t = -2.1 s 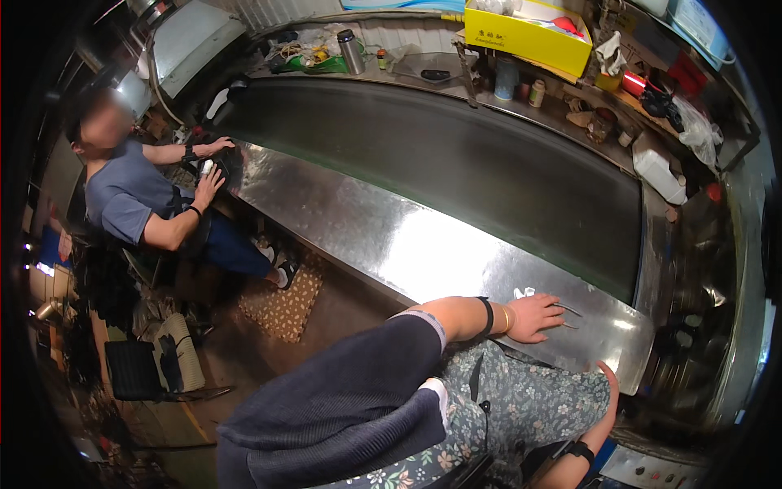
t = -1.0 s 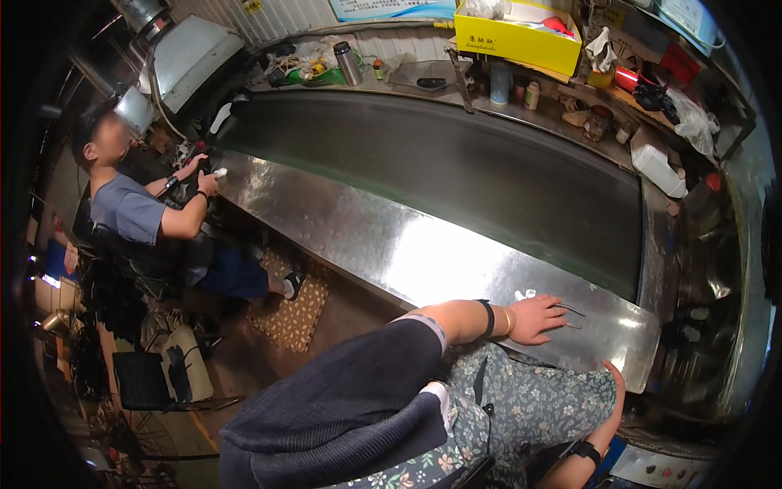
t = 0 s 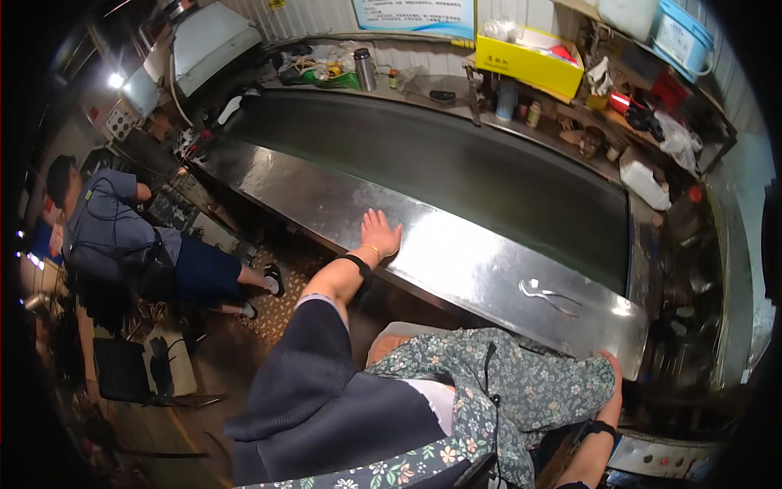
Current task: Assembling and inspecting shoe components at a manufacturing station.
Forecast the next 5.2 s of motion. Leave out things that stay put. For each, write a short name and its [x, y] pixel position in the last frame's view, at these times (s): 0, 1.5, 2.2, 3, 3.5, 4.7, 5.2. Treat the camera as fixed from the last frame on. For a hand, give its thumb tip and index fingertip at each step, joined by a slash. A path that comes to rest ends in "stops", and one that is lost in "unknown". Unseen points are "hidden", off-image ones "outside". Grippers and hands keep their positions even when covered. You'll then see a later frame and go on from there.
left hand: [400, 224]/[381, 202] [451, 293]/[455, 273] [446, 290]/[453, 272] [446, 290]/[453, 272] [446, 290]/[452, 272] [438, 279]/[443, 263] [437, 276]/[441, 260]
right hand: [608, 355]/[600, 352] [607, 363]/[603, 353] [607, 362]/[603, 352] [613, 363]/[605, 351] [606, 361]/[602, 352] [608, 351]/[604, 345] [598, 343]/[594, 340]

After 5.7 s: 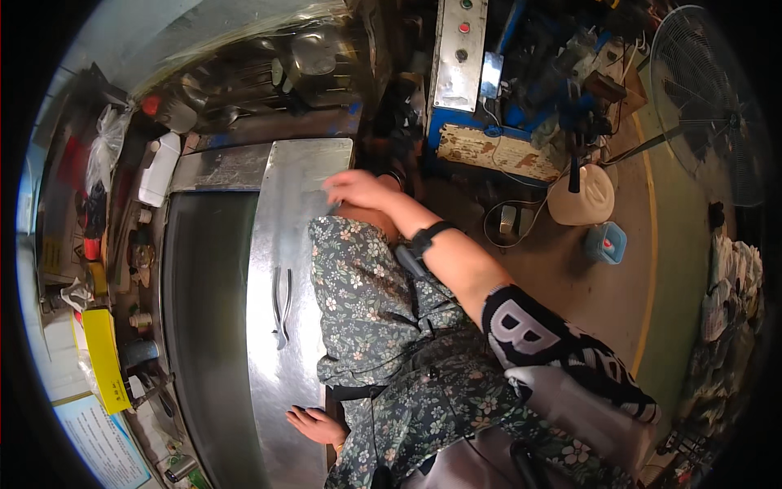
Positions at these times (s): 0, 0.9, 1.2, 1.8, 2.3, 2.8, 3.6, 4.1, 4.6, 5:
left hand: [306, 410]/[292, 409] [309, 412]/[294, 409] [321, 416]/[304, 411] [314, 395]/[296, 392] [312, 390]/[291, 387] [311, 391]/[291, 387] [272, 383]/[255, 388] stops
right hand: [333, 192]/[329, 189] [424, 192]/[423, 189] [442, 209]/[437, 212] [372, 166]/[377, 177] [325, 183]/[300, 173] [327, 178]/[306, 165] [339, 156]/[321, 141] [332, 172]/[315, 152] [333, 168]/[318, 150] [336, 160]/[319, 143]

